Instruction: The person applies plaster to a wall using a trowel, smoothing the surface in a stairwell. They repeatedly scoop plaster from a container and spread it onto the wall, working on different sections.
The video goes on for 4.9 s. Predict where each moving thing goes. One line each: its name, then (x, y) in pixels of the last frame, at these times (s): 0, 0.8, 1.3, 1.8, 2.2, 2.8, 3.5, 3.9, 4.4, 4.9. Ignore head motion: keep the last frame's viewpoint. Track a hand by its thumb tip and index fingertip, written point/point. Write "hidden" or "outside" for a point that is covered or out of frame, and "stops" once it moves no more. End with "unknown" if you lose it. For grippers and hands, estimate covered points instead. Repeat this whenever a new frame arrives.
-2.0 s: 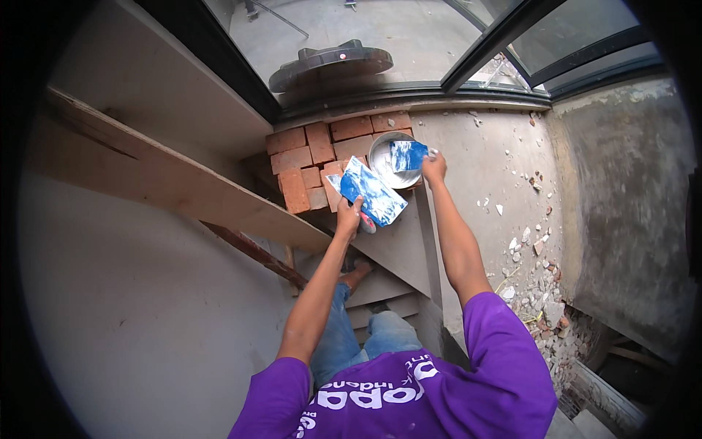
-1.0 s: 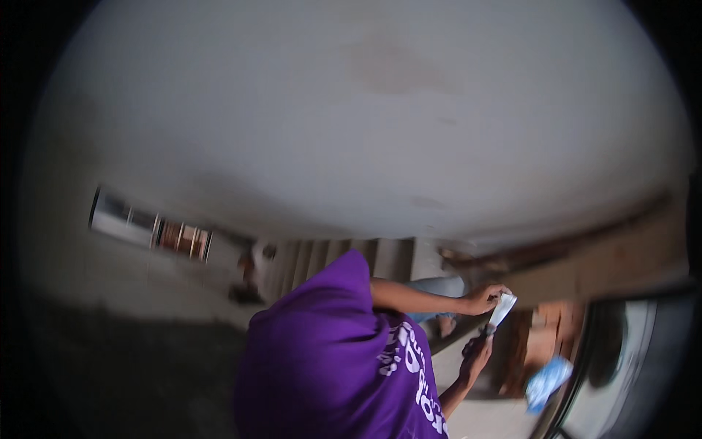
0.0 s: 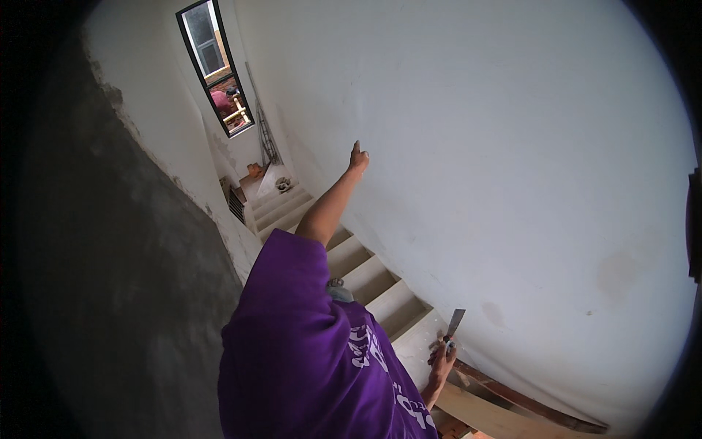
putty knife with black and red handle: (449, 336) (393, 207) (363, 114) (365, 123) (366, 122) (374, 119) (372, 109) (374, 107) (364, 90) (359, 104)
left hand: (365, 154)/(356, 141) (363, 132)/(365, 114) (307, 243)/(308, 243) (287, 257)/(286, 259) (306, 220)/(308, 222) (288, 245)/(289, 248) (281, 262)/(283, 265) (292, 250)/(295, 252) (288, 255)/(290, 258) (289, 265)/(291, 268)
right hand: (443, 343)/(443, 344) (390, 215)/(394, 210) (362, 120)/(367, 115) (364, 130)/(369, 121) (365, 124)/(368, 122) (372, 123)/(374, 122) (373, 113)/(376, 111) (373, 110)/(379, 110) (366, 89)/(370, 84) (360, 100)/(363, 96)

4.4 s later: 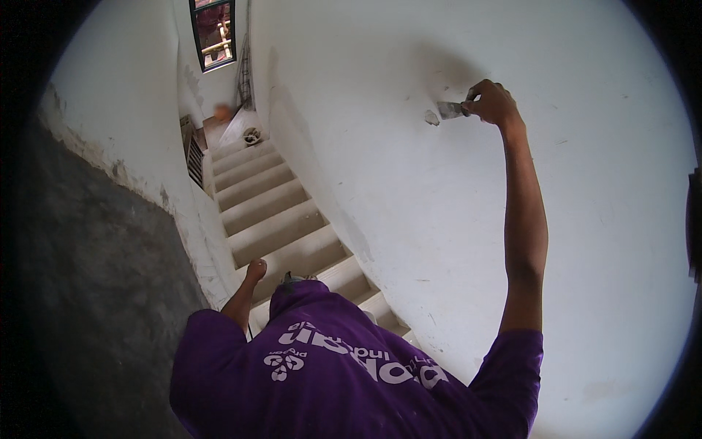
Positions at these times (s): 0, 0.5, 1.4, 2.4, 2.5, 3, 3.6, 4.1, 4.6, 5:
putty knife with black and red handle: (461, 109) (440, 120) (436, 129) (430, 132) (427, 152) (429, 124) (378, 280) (390, 314) (441, 175) (425, 136)
left hand: (265, 261)/(266, 262) (266, 275)/(269, 277) (270, 261)/(273, 262) (266, 274)/(269, 273) (268, 272)/(270, 271) (267, 260)/(269, 260) (357, 204)/(360, 201) (454, 155)/(440, 129) (315, 211)/(313, 207) (251, 257)/(248, 253)
right hand: (466, 111)/(471, 104) (445, 116)/(449, 111) (441, 130)/(444, 124) (438, 135)/(436, 122) (434, 152)/(432, 139) (436, 128)/(434, 117) (382, 284)/(384, 277) (388, 323)/(394, 323) (442, 195)/(446, 185) (424, 145)/(429, 132)

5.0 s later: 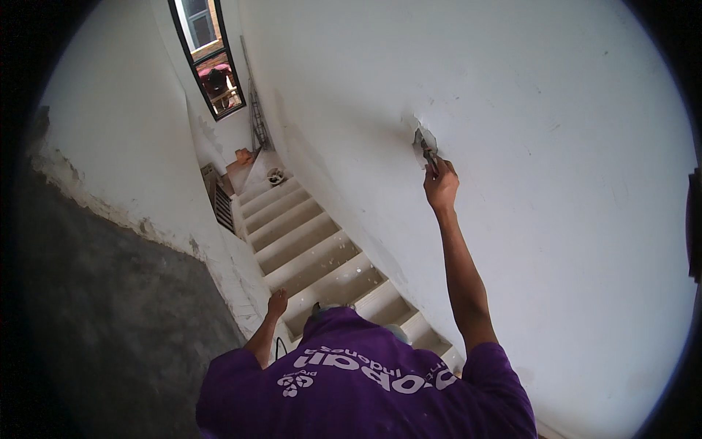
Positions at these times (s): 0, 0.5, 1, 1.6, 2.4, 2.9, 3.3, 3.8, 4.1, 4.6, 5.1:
putty knife with black and red handle: (428, 155) (421, 172) (428, 142) (422, 163) (428, 146) (421, 142) (400, 302) (431, 341) (410, 323) (404, 327) (383, 344)
left hand: (284, 291)/(282, 287) (304, 276)/(304, 277) (286, 299)/(288, 305) (294, 299)/(293, 298) (288, 301)/(289, 303) (307, 262)/(305, 260) (412, 123)/(404, 114) (428, 145)/(435, 143) (427, 124)/(433, 122) (429, 121)/(433, 120) (427, 148)/(428, 128)
right hand: (428, 163)/(431, 149) (422, 190)/(427, 180) (421, 150)/(420, 154) (416, 177)/(416, 177) (425, 157)/(431, 159) (417, 149)/(417, 135) (396, 303)/(402, 297) (430, 344)/(427, 349) (410, 331)/(410, 335) (408, 333)/(402, 335) (388, 345)/(379, 346)

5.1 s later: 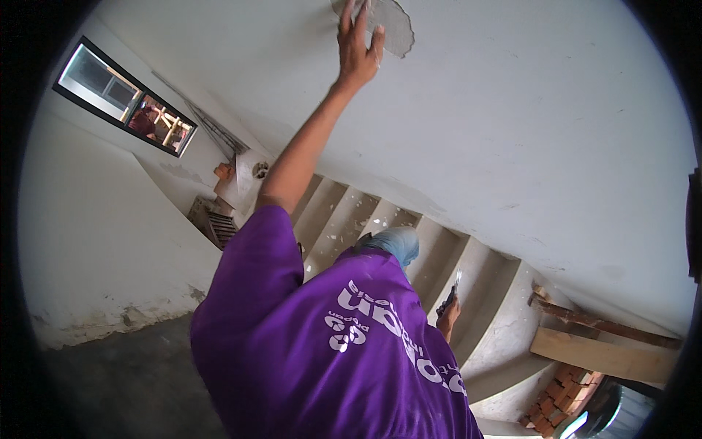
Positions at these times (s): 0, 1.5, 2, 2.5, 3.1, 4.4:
putty knife with black and red handle: (452, 295) (332, 76) (386, 30) (368, 29) (377, 39) (382, 15)
right hand: (458, 295)/(449, 299) (350, 82)/(333, 73) (424, 33)/(411, 26) (395, 38)/(389, 32) (353, 54)/(349, 58) (375, 40)/(381, 53)

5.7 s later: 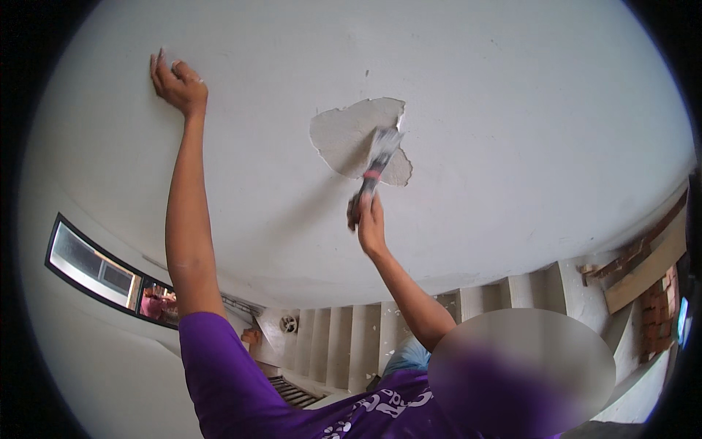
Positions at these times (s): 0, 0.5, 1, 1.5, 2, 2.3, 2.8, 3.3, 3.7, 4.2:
putty knife with black and red handle: (373, 173) (340, 177) (350, 179) (368, 187) (359, 206) (377, 193) (373, 208) (379, 186) (411, 309) (530, 343)
left hand: (176, 60)/(163, 49) (174, 60)/(161, 50) (173, 62)/(160, 52) (172, 60)/(158, 49) (171, 63)/(157, 51) (172, 62)/(156, 52) (171, 62)/(155, 53) (152, 81)/(137, 72) (207, 40)/(183, 34) (270, 84)/(238, 71)
right hand: (368, 190)/(358, 196) (340, 187)/(323, 192) (345, 194)/(328, 196) (368, 195)/(354, 196) (362, 213)/(347, 215) (378, 205)/(362, 206) (373, 219)/(363, 221) (370, 206)/(367, 205) (421, 317)/(422, 312) (525, 345)/(522, 353)

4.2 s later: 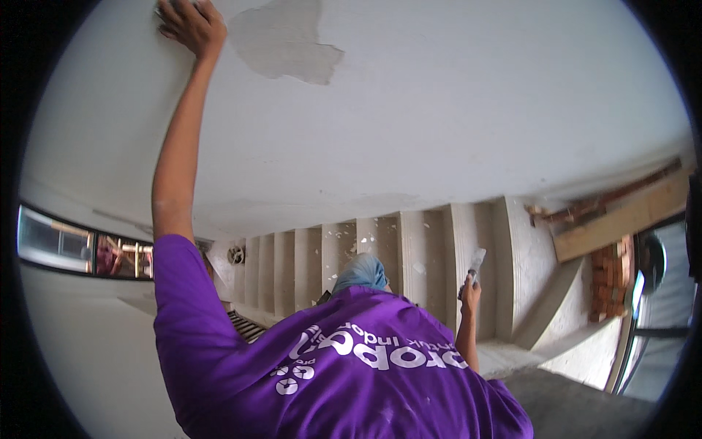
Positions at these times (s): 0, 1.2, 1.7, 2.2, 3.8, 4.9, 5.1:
putty knife with black and red handle: (472, 273) hidden (454, 296) (433, 151) (330, 42) (313, 68) (349, 50)
left hand: (200, 0)/outside (380, 140)/(384, 123) (376, 95)/(363, 71) (363, 96)/(353, 77) (255, 80)/(234, 72) (322, 277)/(321, 280) (324, 284)/(326, 291)
right hand: (466, 275)/(464, 284) (443, 330)/(446, 331) (474, 279)/(471, 281) (461, 98)/(450, 117) outside/(349, 29) (333, 31)/(325, 42) (400, 9)/(386, 27)

